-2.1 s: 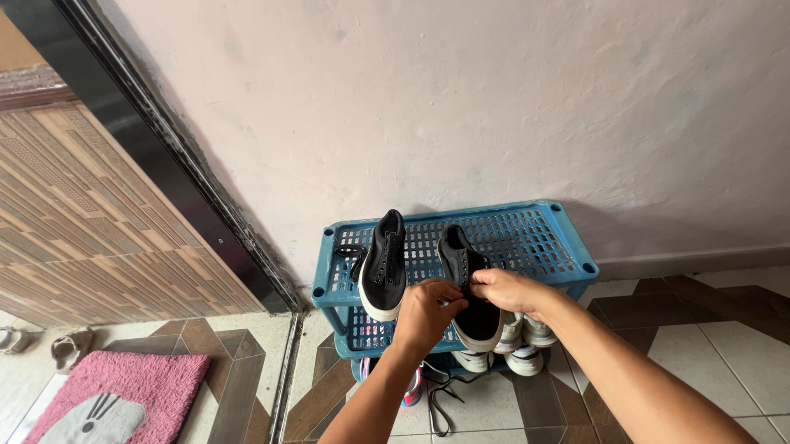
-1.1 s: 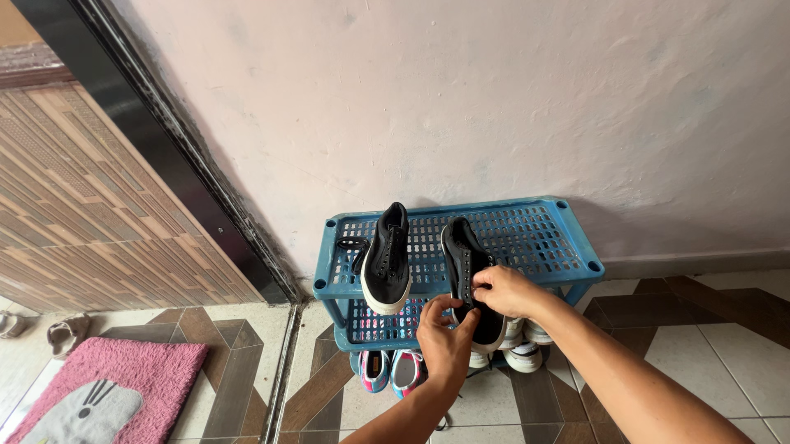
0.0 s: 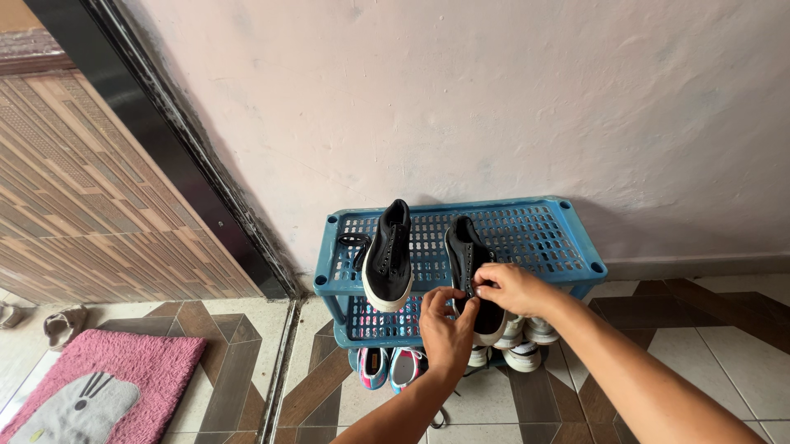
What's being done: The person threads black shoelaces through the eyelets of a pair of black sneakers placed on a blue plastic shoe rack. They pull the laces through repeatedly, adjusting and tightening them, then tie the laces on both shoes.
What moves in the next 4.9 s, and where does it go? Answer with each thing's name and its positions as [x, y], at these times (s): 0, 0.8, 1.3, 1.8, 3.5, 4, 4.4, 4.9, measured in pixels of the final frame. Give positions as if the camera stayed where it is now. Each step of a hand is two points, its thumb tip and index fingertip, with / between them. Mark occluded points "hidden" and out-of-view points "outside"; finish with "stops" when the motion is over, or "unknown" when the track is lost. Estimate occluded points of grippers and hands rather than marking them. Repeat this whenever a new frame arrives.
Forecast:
black shoelace: [470, 296] [469, 293] [466, 283] [423, 270] [461, 295] [469, 300] [462, 288] [497, 297]
left hand: [474, 302]/[464, 298] [474, 297]/[462, 298] [456, 275]/[450, 279] [287, 226]/[291, 227] [98, 308]/[96, 310] [42, 347]/[26, 365] [31, 341]/[30, 344] [427, 274]/[423, 272]
right hand: [476, 291]/[477, 289] [475, 289]/[474, 287] [477, 285]/[473, 273] [477, 301]/[466, 272] [693, 243]/[690, 244] outside unknown

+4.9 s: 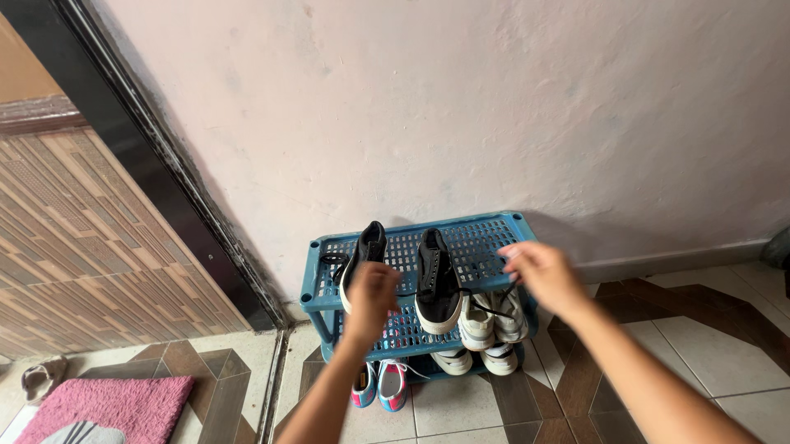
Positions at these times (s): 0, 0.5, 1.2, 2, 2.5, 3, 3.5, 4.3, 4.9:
black shoelace: [454, 290] [440, 284] [434, 282] [432, 285] [430, 285] [402, 268] [396, 293] [398, 285] [397, 283]
left hand: [394, 274]/[392, 274] [436, 288]/[423, 283] [427, 281]/[424, 281] [426, 282]/[423, 281] [424, 287]/[423, 284] [346, 238]/[349, 238] [376, 238]/[346, 219] [344, 267]/[318, 238] [291, 277]/[299, 261]
right hand: [511, 254]/[500, 252] [449, 287]/[448, 283] [438, 285]/[440, 282] [437, 288]/[440, 285] [437, 289]/[437, 282] [439, 293]/[438, 277] [424, 263]/[422, 261] [451, 266]/[447, 259] [448, 279]/[445, 271]

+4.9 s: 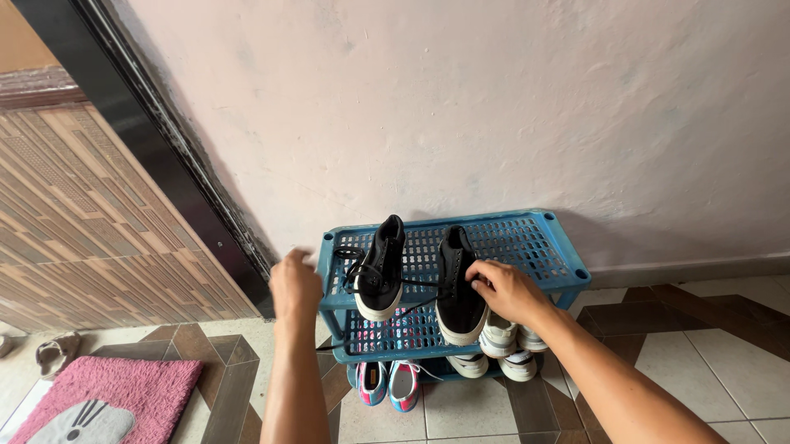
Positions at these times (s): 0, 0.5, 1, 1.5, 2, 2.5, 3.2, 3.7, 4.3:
black shoelace: [417, 285] [437, 286] [461, 277] [466, 279] [470, 279] [477, 268] [473, 279] [521, 265] [499, 264]
left hand: [304, 274]/[312, 256] [437, 270]/[448, 263] [455, 278]/[457, 272] [461, 283]/[461, 276] [461, 287]/[464, 278] [459, 286]/[459, 273] [457, 294]/[458, 275] [449, 283]/[438, 277] [459, 283]/[444, 275]
right hand: [474, 283]/[470, 274] [471, 278]/[467, 273] [474, 271]/[470, 269] [476, 272]/[482, 267] [473, 274]/[480, 268] [502, 253]/[505, 246] [481, 286]/[485, 285] [657, 213]/[660, 216] [518, 256]/[512, 248]

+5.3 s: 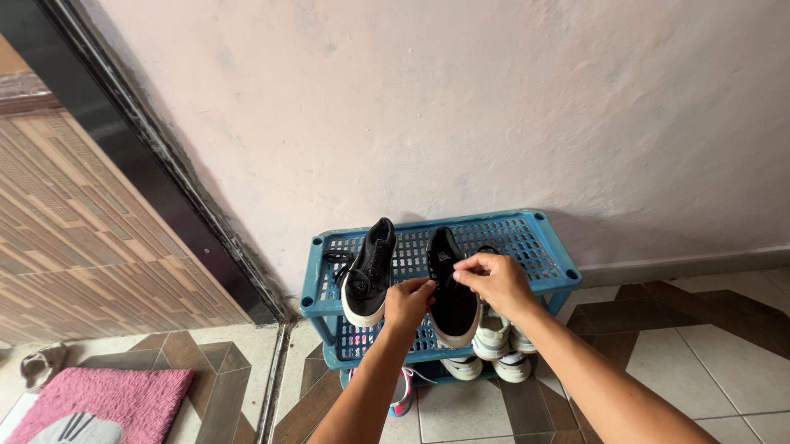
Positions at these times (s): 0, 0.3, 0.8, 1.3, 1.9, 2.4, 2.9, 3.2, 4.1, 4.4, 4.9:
black shoelace: [452, 276] [443, 278] [442, 281] [441, 284] [400, 276] [404, 289] [435, 278] [434, 267] [357, 247] [407, 277] [447, 271]
left hand: [432, 282]/[432, 280] [431, 282]/[434, 281] [434, 282]/[436, 281] [432, 286]/[431, 285] [251, 254]/[249, 255] [324, 230]/[313, 220] [426, 284]/[426, 280] [411, 269]/[403, 277] [234, 228]/[255, 249] [370, 234]/[379, 232] [444, 269]/[443, 266]
right hand: [457, 276]/[456, 272] [451, 279]/[448, 270] [448, 278]/[449, 276] [448, 289]/[443, 272] [454, 291]/[449, 271] [435, 296]/[440, 292] [468, 247]/[467, 239] [483, 248]/[475, 238] [509, 225]/[498, 239] [463, 280]/[463, 267] [467, 283]/[464, 274]

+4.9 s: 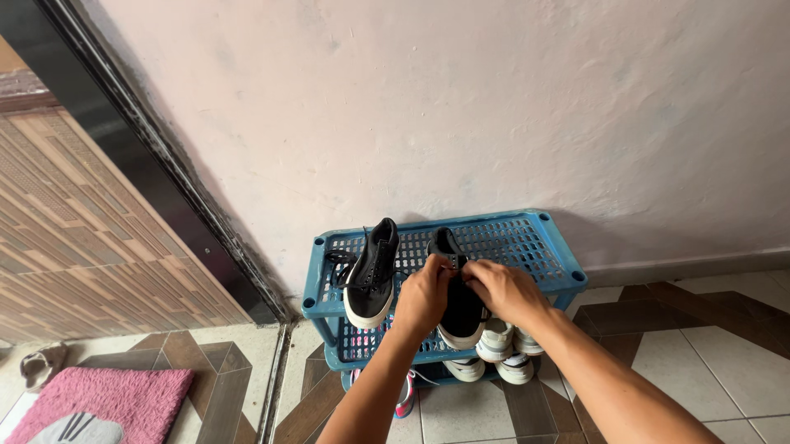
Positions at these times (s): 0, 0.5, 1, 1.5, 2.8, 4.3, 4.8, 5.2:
black shoelace: [451, 273] [455, 277] [456, 277] [462, 271] [494, 269] [419, 268] [417, 281] [448, 252]
left hand: [448, 271]/[446, 267] [450, 278]/[448, 275] [452, 278]/[448, 275] [452, 273]/[450, 265] [422, 275]/[412, 274] [255, 207]/[222, 165] [191, 203]/[198, 185] [439, 240]/[442, 231]
right hand: [471, 285]/[467, 275] [468, 279]/[468, 273] [467, 279]/[467, 272] [477, 268]/[479, 261] [566, 235]/[572, 237] [504, 268]/[506, 258] [510, 273]/[517, 264] [465, 261]/[456, 256]

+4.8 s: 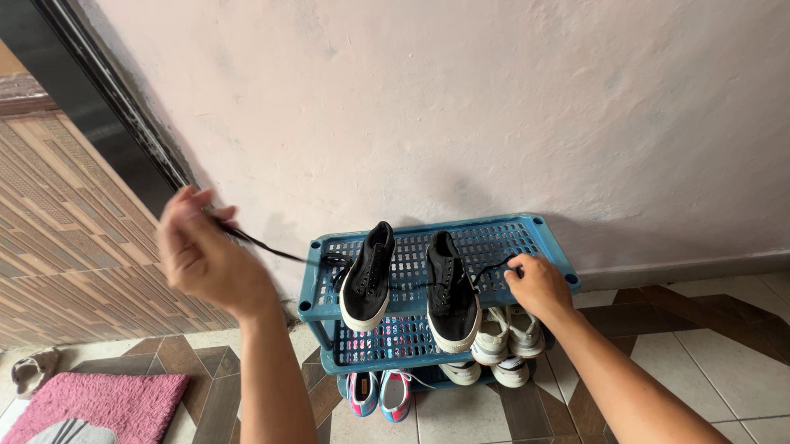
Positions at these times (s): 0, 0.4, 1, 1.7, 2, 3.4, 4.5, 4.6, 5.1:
black shoelace: [413, 282] [444, 253] [459, 273] stops
left hand: [190, 204]/[197, 187] [435, 241]/[439, 232] [464, 279]/[465, 253] [450, 273]/[445, 269] [451, 271]/[451, 268] [450, 271]/[448, 271] stops
right hand: [506, 274]/[513, 266] [461, 263]/[452, 258] [465, 272]/[466, 269] [460, 276]/[471, 281] [467, 268]/[468, 269] [464, 277]/[466, 271] stops

